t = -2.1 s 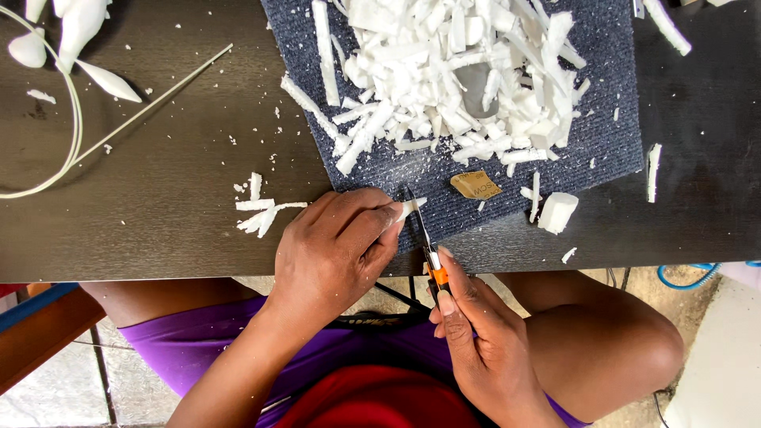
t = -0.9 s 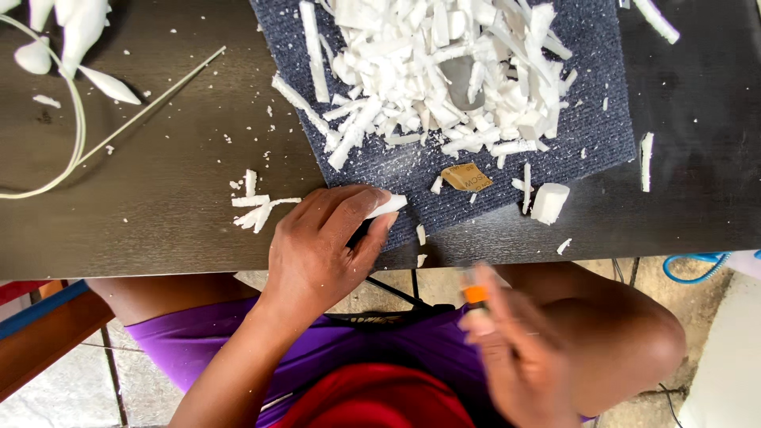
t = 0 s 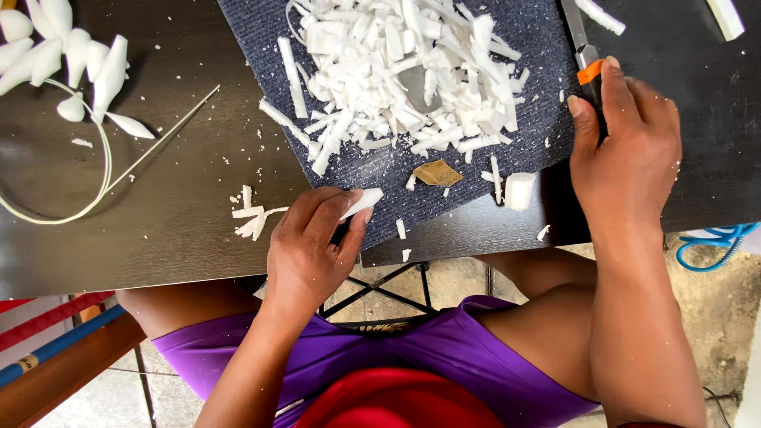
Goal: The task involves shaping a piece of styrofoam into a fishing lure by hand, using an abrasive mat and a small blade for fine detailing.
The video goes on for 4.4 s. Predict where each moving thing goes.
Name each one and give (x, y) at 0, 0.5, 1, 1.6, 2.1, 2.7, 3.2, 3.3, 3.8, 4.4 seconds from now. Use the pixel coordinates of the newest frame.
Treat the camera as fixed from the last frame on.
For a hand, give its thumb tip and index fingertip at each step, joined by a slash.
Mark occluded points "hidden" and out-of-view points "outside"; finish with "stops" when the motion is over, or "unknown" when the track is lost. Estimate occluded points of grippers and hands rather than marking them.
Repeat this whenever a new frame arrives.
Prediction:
gray and orange utility knife: (591, 78) (599, 93) stops
small brown sandpaper piece: (438, 174) (429, 176) (394, 196) (387, 182) (378, 186) hidden hidden hidden (378, 186) (380, 185)
right hand: (579, 101)/(611, 62) (437, 193)/(439, 167) (395, 212)/(387, 191) (403, 203)/(384, 191) (399, 204)/(374, 193) (406, 214)/(381, 199) (399, 217)/(380, 209) (406, 213)/(383, 208) (400, 204)/(372, 194) (412, 205)/(384, 192)

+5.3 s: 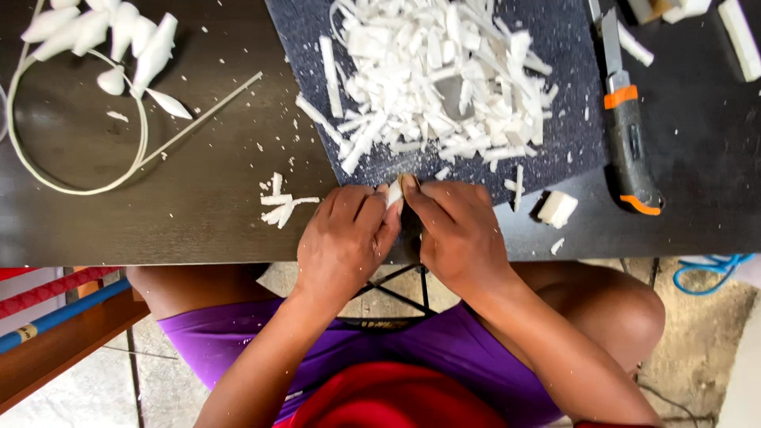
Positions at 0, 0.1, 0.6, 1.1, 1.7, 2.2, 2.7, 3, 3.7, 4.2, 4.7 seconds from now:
small tapered white styrofoam lure piece: (394, 194) (396, 191) (395, 190) (392, 198) (391, 195) (388, 198) (389, 196) (384, 199) (389, 195) (382, 193) (373, 200)
small brown sandpaper piece: (405, 182) (407, 182) (415, 180) (406, 178) (406, 171) (396, 173) (402, 176) (391, 175) (394, 171) (426, 183) (410, 190)
left hand: (392, 204)/(381, 202) (395, 204)/(381, 201) (391, 201)/(380, 200) (391, 205)/(388, 187) (386, 204)/(380, 196) (386, 204)/(379, 201) (388, 203)/(378, 198) (390, 204)/(378, 195) (386, 203)/(380, 197) (381, 202)/(380, 186) (361, 206)/(377, 192)
right hand: (429, 203)/(405, 188) (436, 213)/(411, 195) (437, 204)/(413, 187) (425, 203)/(405, 190) (432, 205)/(407, 182) (431, 199)/(398, 181) (437, 206)/(404, 184) (416, 202)/(392, 187) (421, 200)/(393, 187) (446, 199)/(426, 179) (422, 208)/(421, 196)

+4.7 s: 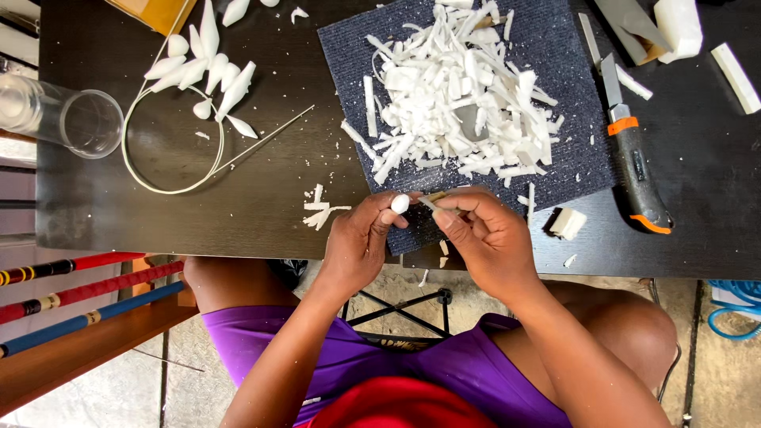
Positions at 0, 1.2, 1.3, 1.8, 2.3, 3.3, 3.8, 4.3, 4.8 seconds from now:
small tapered white styrofoam lure piece: (400, 204) (416, 196) (419, 197) (414, 206) (417, 200) (418, 201) (418, 198) (411, 203) (403, 201)
small brown sandpaper piece: (432, 199) (434, 190) (435, 189) (425, 186) (425, 185) (424, 184) (422, 181) (415, 187) (413, 189)
left hand: (389, 208)/(403, 198) (409, 208)/(409, 194) (413, 208)/(410, 194) (417, 211)/(406, 198) (415, 208)/(409, 201) stops
right hand: (442, 215)/(441, 204) (444, 199)/(439, 187) (441, 201)/(434, 189) (432, 196)/(424, 192) (439, 193)/(423, 195) (447, 189)/(423, 191) (438, 188)/(423, 188) (434, 200)/(416, 195) (430, 205)/(412, 199)

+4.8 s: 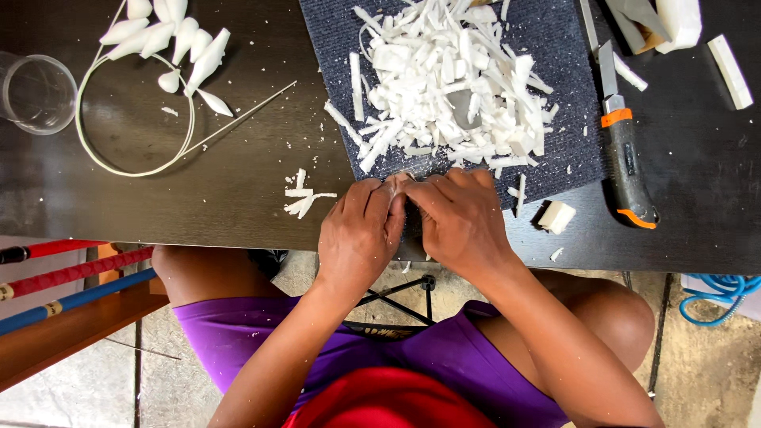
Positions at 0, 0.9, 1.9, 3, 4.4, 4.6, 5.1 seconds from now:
small tapered white styrofoam lure piece: (391, 190) (393, 194) (403, 189) (399, 191) (406, 219) (408, 212) (406, 204)
small brown sandpaper piece: (402, 178) (400, 178) (415, 176) (448, 166) stops
left hand: (400, 197)/(390, 187) (399, 197)/(389, 189) (396, 204)/(393, 197) (387, 216)/(384, 214) (411, 227)/(403, 208) (411, 219)/(403, 207) (409, 214)/(401, 194)
right hand: (420, 195)/(401, 188) (422, 195)/(400, 190) (424, 187)/(412, 167) (445, 198)/(431, 183) (439, 216)/(430, 195) (451, 205)/(440, 183) (611, 167)/(612, 149)

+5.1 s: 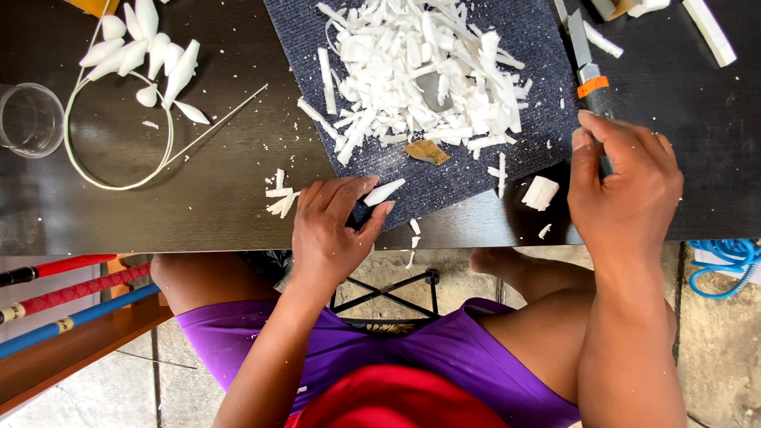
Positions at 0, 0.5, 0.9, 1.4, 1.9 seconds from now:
gray and orange utility knife: (596, 103) (596, 101) (634, 105) (426, 238) (425, 238)
right hand: (585, 135)/(584, 116) (580, 120)/(622, 90) (642, 137)/(656, 91) (438, 267)/(435, 215) (441, 267)/(437, 217)

